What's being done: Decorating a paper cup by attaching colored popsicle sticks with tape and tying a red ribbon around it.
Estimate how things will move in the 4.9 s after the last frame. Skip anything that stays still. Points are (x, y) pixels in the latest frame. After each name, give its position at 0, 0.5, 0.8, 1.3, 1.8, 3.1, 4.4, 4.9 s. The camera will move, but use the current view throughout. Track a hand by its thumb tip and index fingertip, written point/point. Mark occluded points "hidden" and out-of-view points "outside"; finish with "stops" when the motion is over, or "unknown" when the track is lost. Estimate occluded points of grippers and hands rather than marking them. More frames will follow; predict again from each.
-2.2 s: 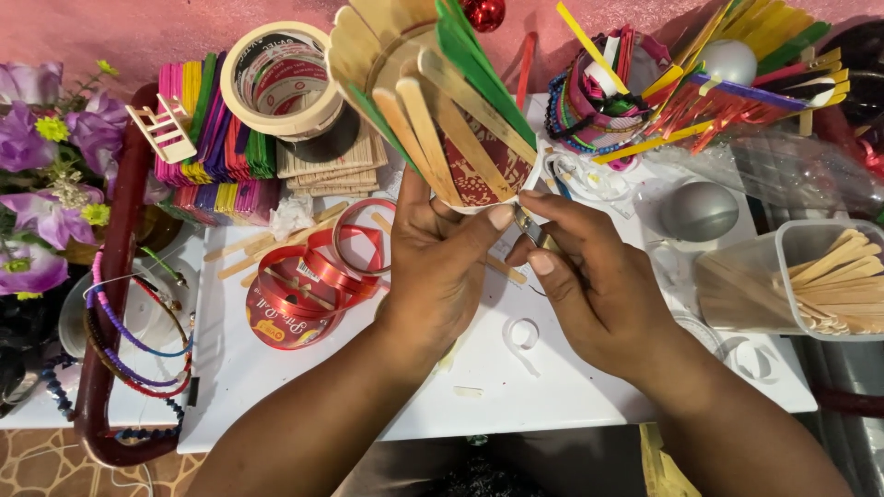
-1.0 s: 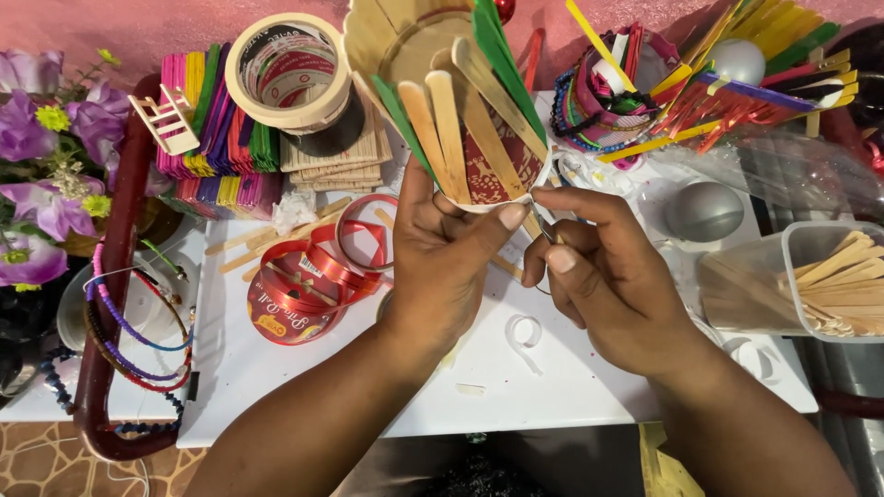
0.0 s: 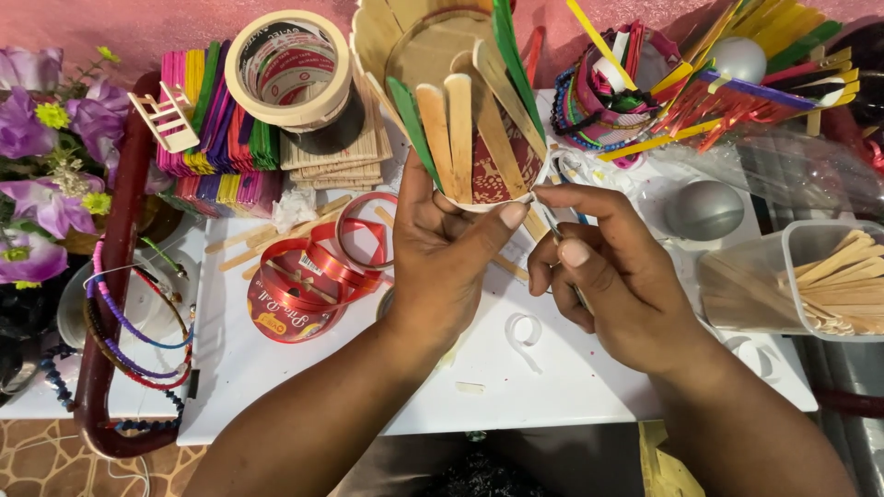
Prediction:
paper cup covered with popsicle sticks: (459, 110) (489, 118) (478, 112) (472, 114) (474, 115) (465, 114) (460, 114) (472, 113)
yellow utility knife: (552, 232) (588, 238) (560, 230) (554, 228) (556, 227) (553, 229) (575, 290) (572, 296)
left hand: (519, 207)/(463, 133) (534, 221)/(449, 128) (528, 219)/(449, 130) (525, 215)/(444, 127) (523, 213)/(445, 126) (519, 213)/(437, 126) (521, 210)/(442, 130) (512, 213)/(421, 133)
right hand: (571, 248)/(542, 198) (592, 247)/(570, 196) (566, 255)/(556, 203) (556, 254)/(554, 199) (557, 252)/(553, 197) (569, 242)/(551, 193) (567, 244)/(537, 208) (561, 249)/(532, 215)

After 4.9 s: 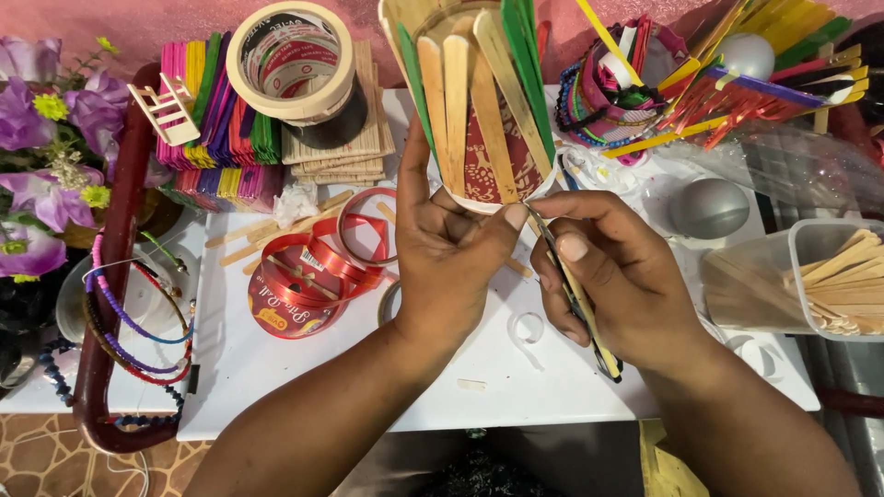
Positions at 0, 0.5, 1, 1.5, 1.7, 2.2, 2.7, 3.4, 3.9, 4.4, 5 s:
paper cup covered with popsicle sticks: (477, 108) (492, 101) (481, 102) (479, 103) (480, 103) (482, 104) (485, 104) (491, 102) stops
yellow utility knife: (577, 294) (587, 294) (583, 288) (584, 284) (584, 287) (587, 286) (589, 284) (595, 288) stops
left hand: (516, 209)/(425, 128) (520, 214)/(429, 116) (519, 210)/(418, 113) (519, 210)/(420, 113) (523, 212)/(425, 117) (522, 212)/(422, 116) (524, 214)/(423, 112) stops
right hand: (567, 246)/(538, 212) (581, 240)/(550, 211) (580, 241)/(547, 195) (579, 236)/(550, 196) (574, 239)/(550, 199) (582, 236)/(551, 194) (584, 232)/(554, 194) (585, 237)/(556, 200) (591, 230)/(557, 199) stops

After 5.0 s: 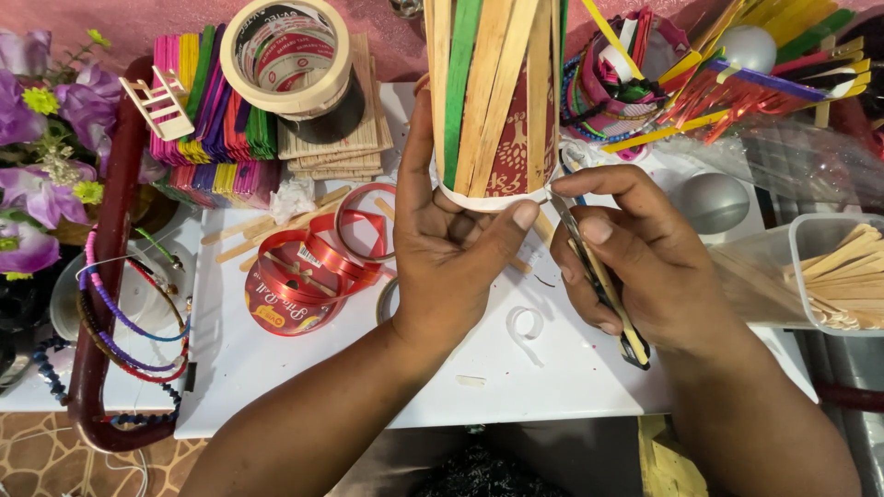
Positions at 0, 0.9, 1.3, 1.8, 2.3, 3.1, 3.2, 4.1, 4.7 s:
paper cup covered with popsicle sticks: (495, 97) (541, 191) (540, 253) (538, 280) (532, 269) (515, 256) (516, 254) stops
yellow utility knife: (601, 280) (657, 274) (628, 246) (639, 229) (606, 227) (559, 225) (559, 223) (545, 216) (544, 213)
white tape backing strip: (493, 203) (498, 139) (544, 206) (542, 235) (528, 208) (514, 194) stops
left hand: (529, 210)/(421, 102) (482, 163)/(440, 79) (528, 213)/(514, 119) (548, 244)/(539, 244) (528, 215)/(527, 221) (513, 196)/(530, 185) (514, 194)/(528, 189) (514, 194)/(527, 190) (515, 197)/(524, 196)
right hand: (593, 224)/(560, 194) (640, 229)/(619, 169) (563, 244)/(564, 171) (578, 238)/(585, 236) (627, 214)/(585, 151) (563, 247)/(553, 199) (564, 247)/(552, 198) (556, 234)/(533, 201) (556, 229)/(537, 197)

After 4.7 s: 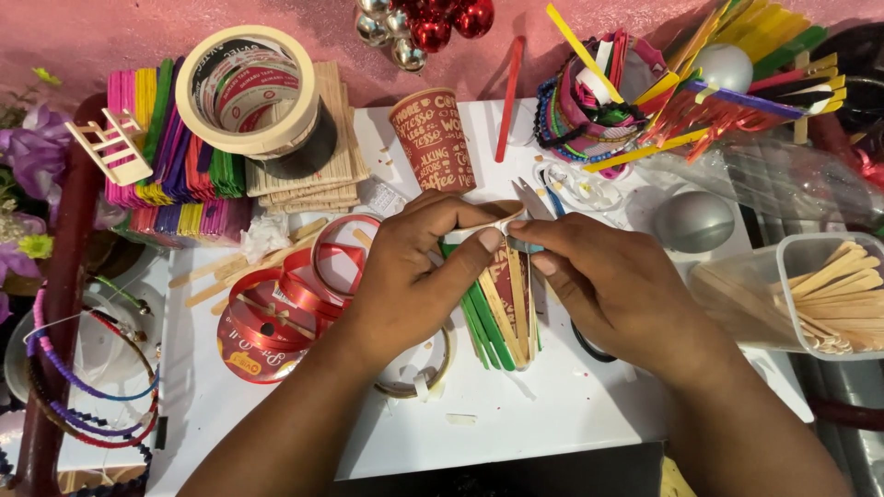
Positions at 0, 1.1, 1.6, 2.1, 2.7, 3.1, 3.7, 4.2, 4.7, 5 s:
paper cup covered with popsicle sticks: (497, 290) (509, 224) (507, 223) (507, 223) (509, 224) (512, 220) (524, 228) (529, 265) (541, 300) (541, 277)
yellow utility knife: (528, 247) (549, 249) (547, 246) (547, 246) (545, 245) (547, 244) (602, 273) hidden hidden hidden
white tape backing strip: (490, 229) (520, 218) (520, 217) (522, 217) (522, 219) (525, 220) (544, 214) (547, 214) (568, 190) (535, 205)
left hand: (496, 235)/(505, 232) (504, 236)/(508, 222) (508, 239)/(511, 225) (509, 241)/(512, 223) (509, 237)/(512, 223) (510, 240)/(513, 221) (500, 257)/(512, 231) (501, 248)/(504, 246) (468, 271)/(479, 269) (406, 223)/(425, 216)
right hand: (541, 264)/(519, 230) (551, 260)/(535, 217) (548, 258)/(534, 217) (550, 258)/(536, 218) (556, 256)/(535, 221) (568, 253)/(539, 222) (598, 233)/(571, 205) (599, 229)/(571, 200) (601, 191)/(581, 171) (570, 234)/(541, 191)

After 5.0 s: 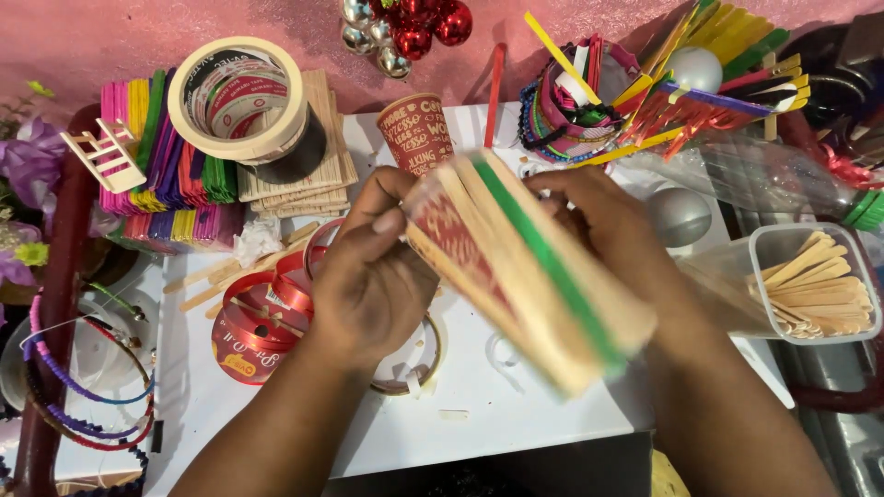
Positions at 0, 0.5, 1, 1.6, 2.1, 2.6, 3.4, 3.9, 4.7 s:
paper cup covered with popsicle sticks: (522, 269) (454, 134) (395, 102) (480, 166) (519, 265) (493, 298) (484, 315) (474, 326) (502, 318)
yellow utility knife: hidden hidden hidden hidden (718, 219) (710, 207) (709, 206) (641, 228) (561, 247)
white tape backing strip: (519, 203) (471, 226) (475, 253) (566, 279) (637, 177) (662, 152) (673, 152) (609, 155) (523, 167)
left hand: (391, 221)/(410, 215) (315, 174)/(372, 121) (309, 160)/(342, 106) (444, 216)/(465, 188) (510, 303)/(504, 268) (495, 308)/(489, 271) (459, 335)/(433, 296) (433, 334)/(415, 298) (465, 321)/(445, 294)
right hand: (553, 231)/(524, 190) (531, 254)/(500, 244) (577, 299)/(537, 291) (705, 308)/(672, 296) (784, 179)/(765, 141) (786, 129)/(785, 99) (799, 113)/(808, 95) (647, 147)/(651, 127) (573, 300)/(571, 266)

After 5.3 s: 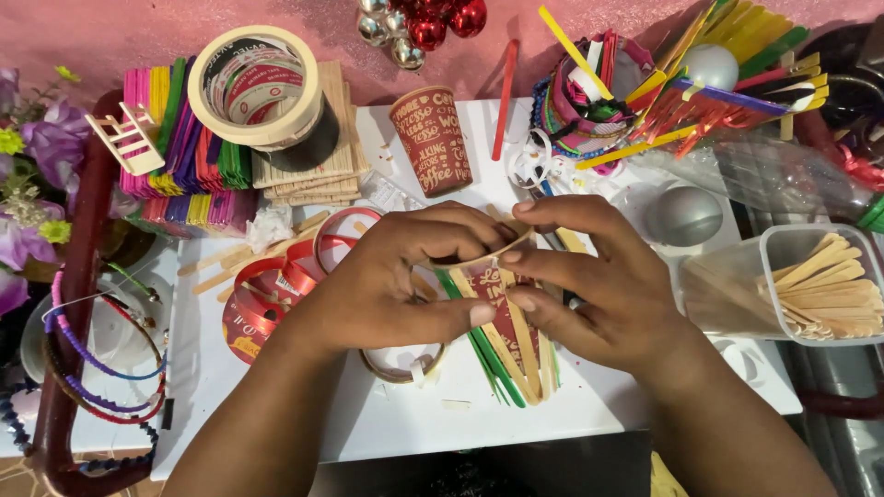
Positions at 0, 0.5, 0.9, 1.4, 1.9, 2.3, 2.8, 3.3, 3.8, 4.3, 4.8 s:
paper cup covered with popsicle sticks: (504, 306) (515, 304) (502, 304) (508, 296) (491, 288) (515, 227) (530, 214) (523, 207) (522, 226) stops
red satin ribbon: (276, 286) (276, 286) (276, 286) (276, 286) (276, 286) (276, 286) (292, 323) (182, 336) (423, 433) (394, 365) (637, 419)
left hand: (495, 308)/(498, 290) (493, 258)/(485, 285) (481, 263)/(486, 262) (477, 270)/(477, 275) (494, 245)/(483, 277) (331, 261)/(338, 243) (294, 307)/(308, 304) (14, 249)/(106, 175) (443, 364)/(452, 330) (558, 403)/(532, 387) (540, 435)/(539, 421)
right hand: (523, 295)/(514, 261) (515, 289)/(511, 264) (528, 272)/(503, 260) (533, 278)/(525, 263) (504, 290)/(504, 238) (540, 239)/(544, 198) (526, 242)/(511, 211) (498, 249)/(497, 208) (558, 314)/(550, 270) (571, 388)/(560, 375) outside/(870, 286)

